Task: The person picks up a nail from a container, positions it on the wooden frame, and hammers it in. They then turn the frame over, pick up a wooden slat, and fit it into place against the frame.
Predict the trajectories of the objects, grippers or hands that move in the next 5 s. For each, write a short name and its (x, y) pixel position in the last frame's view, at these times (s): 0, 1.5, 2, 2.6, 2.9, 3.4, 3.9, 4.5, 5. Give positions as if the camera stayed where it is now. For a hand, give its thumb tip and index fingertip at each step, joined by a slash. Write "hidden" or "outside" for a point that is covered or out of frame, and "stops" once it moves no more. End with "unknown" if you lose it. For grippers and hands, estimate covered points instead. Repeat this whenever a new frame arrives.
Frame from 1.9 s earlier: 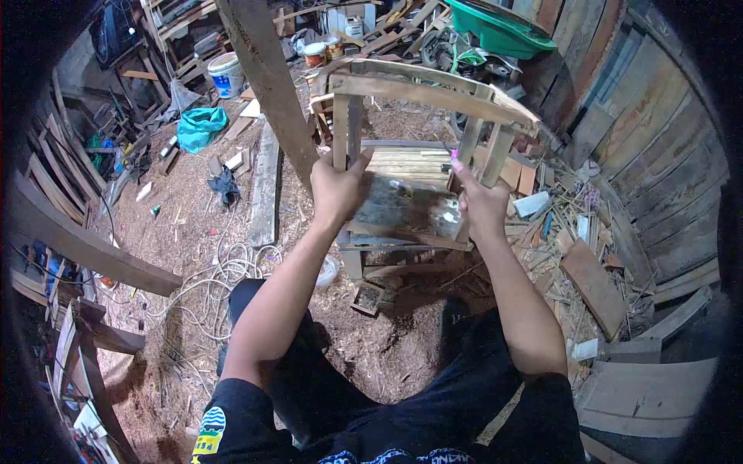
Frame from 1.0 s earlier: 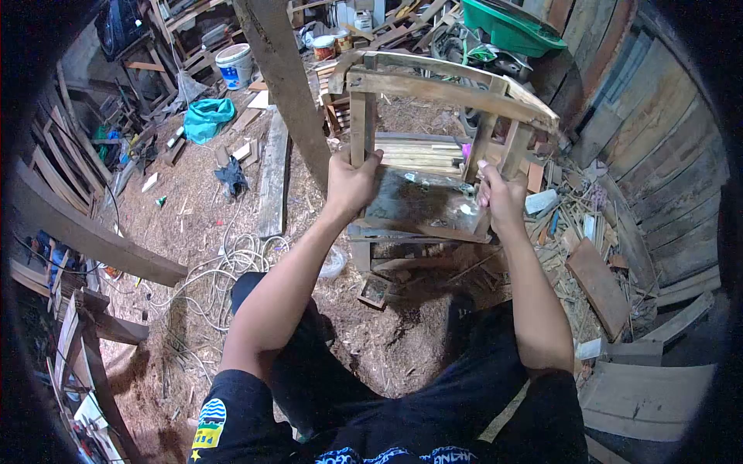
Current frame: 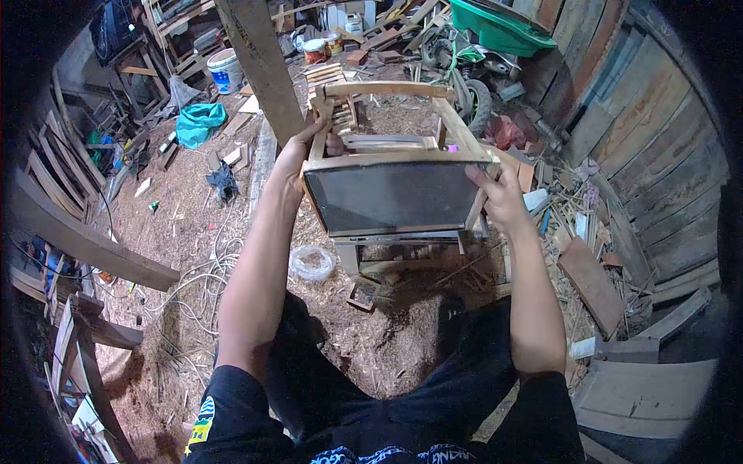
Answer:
wooden frame with dark gray panel: (395, 168) (390, 164) (390, 143) (386, 131) (390, 143) (395, 154) (399, 153) (418, 147) (414, 149)
left hand: (320, 113)/(335, 120) (302, 124)/(329, 134) (292, 108)/(322, 107) (298, 113)/(323, 112) (313, 107)/(335, 106) (335, 171)/(331, 148) (355, 223)/(344, 192) (364, 198)/(348, 174) (364, 204)/(353, 176)
right hand: (470, 165)/(470, 150) (489, 125)/(456, 123) (471, 149)/(459, 148) (469, 126)/(455, 140) (478, 127)/(461, 140) (441, 205)/(445, 197) (430, 215)/(436, 197) (443, 205)/(450, 198) (445, 203)/(452, 197)

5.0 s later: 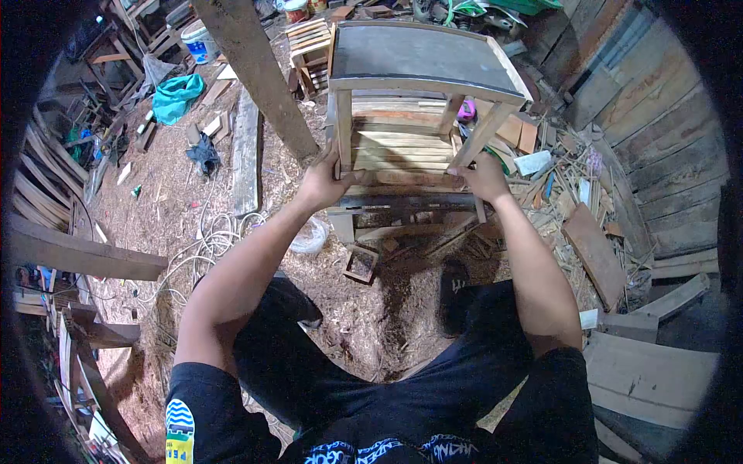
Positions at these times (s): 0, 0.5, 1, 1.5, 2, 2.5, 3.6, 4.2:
left hand: (358, 171)/(344, 138) (358, 170)/(352, 154) (357, 168)/(350, 156) (354, 191)/(351, 154) (350, 191)/(350, 155) (348, 192)/(349, 156) (349, 190)/(346, 160) (351, 186)/(350, 154)
right hand: (452, 167)/(460, 160) (457, 168)/(463, 162) (454, 166)/(463, 161) (467, 186)/(465, 166) (454, 188)/(455, 160) stops

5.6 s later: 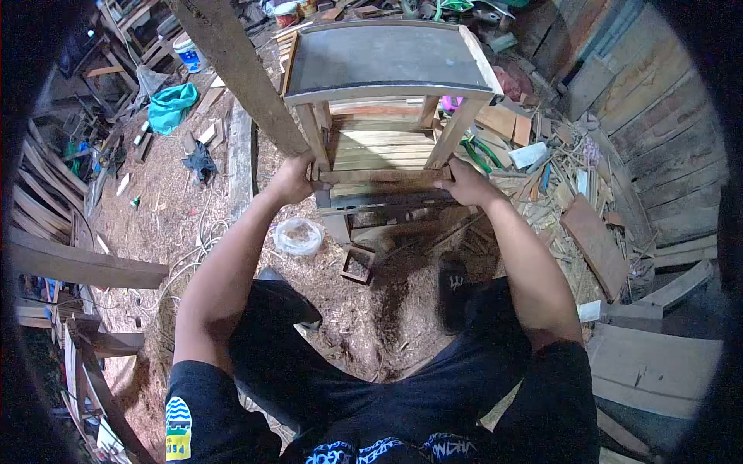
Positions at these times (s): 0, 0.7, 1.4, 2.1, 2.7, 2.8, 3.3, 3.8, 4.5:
left hand: (329, 185)/(325, 153) (342, 179)/(335, 156) (339, 181)/(338, 141) (338, 181)/(338, 143) (343, 178)/(339, 151) (343, 178)/(339, 152) (338, 181)/(335, 147) stops
right hand: (437, 181)/(441, 151) (451, 172)/(452, 151) stops

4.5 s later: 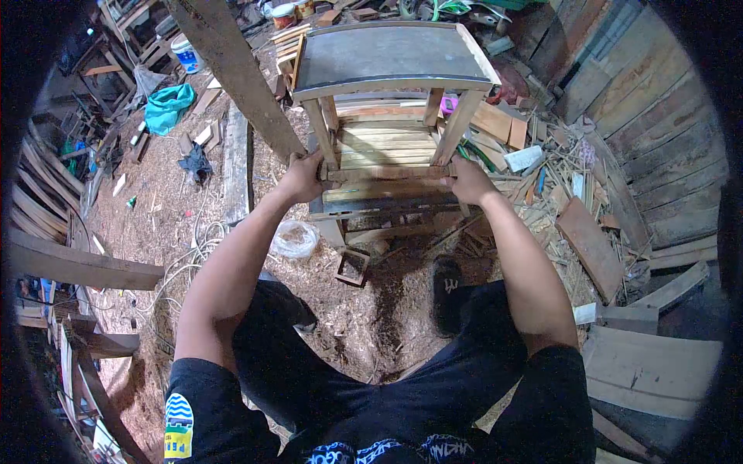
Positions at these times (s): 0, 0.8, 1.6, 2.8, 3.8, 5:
left hand: (336, 184)/(331, 148) (337, 182)/(330, 154) (335, 182)/(333, 146) (326, 143)/(321, 135) (329, 147)/(321, 136) (330, 157)/(319, 147)
right hand: (444, 176)/(446, 155) (445, 176)/(445, 154) (443, 176)/(445, 154) (435, 132)/(444, 114) (429, 157)/(436, 142) (425, 169)/(429, 157)

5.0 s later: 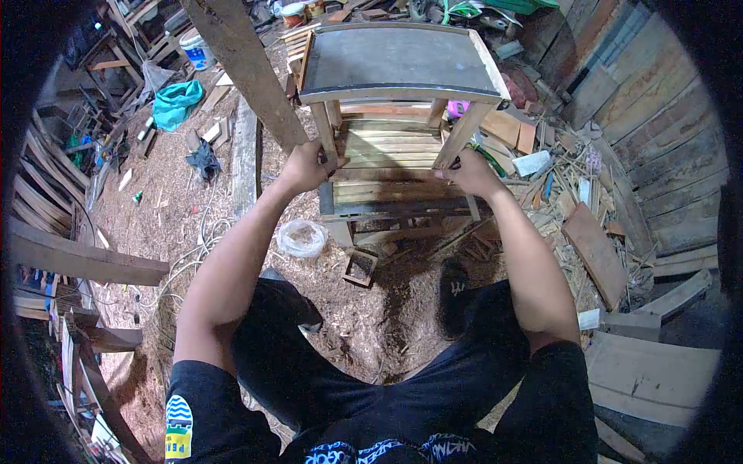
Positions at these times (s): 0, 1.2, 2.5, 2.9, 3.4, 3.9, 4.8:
left hand: (343, 158)/(332, 148) (343, 159)/(332, 146) (355, 194)/(336, 163) (469, 222)/(461, 173) (537, 255)/(544, 228) (515, 249)/(516, 235) (506, 237)/(505, 229)
right hand: (438, 173)/(441, 160) (438, 171)/(443, 160) (535, 209)/(548, 181) (626, 263)/(640, 235) (617, 273)/(626, 254) (577, 249)/(581, 242) (536, 224)/(538, 228)

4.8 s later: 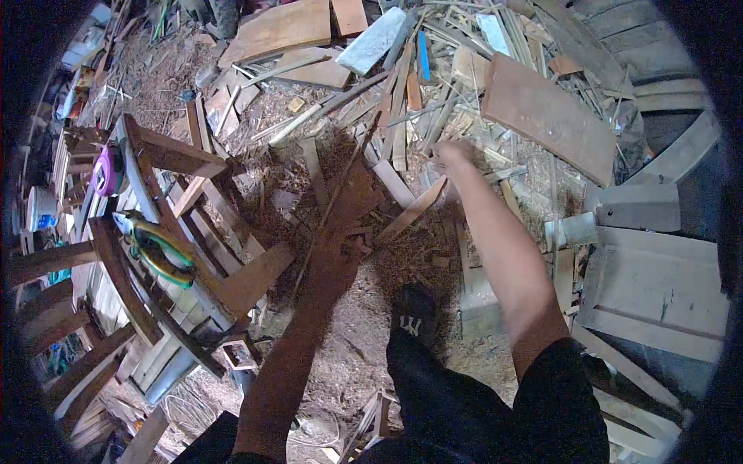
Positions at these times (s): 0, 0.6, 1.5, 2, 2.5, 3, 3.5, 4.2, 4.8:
pale wooden slat: hidden (464, 152) (708, 311) hidden hidden hidden hidden hidden hidden
left hand: (359, 237)/(353, 220) (351, 271)/(353, 255) outside outside/(117, 461) unknown

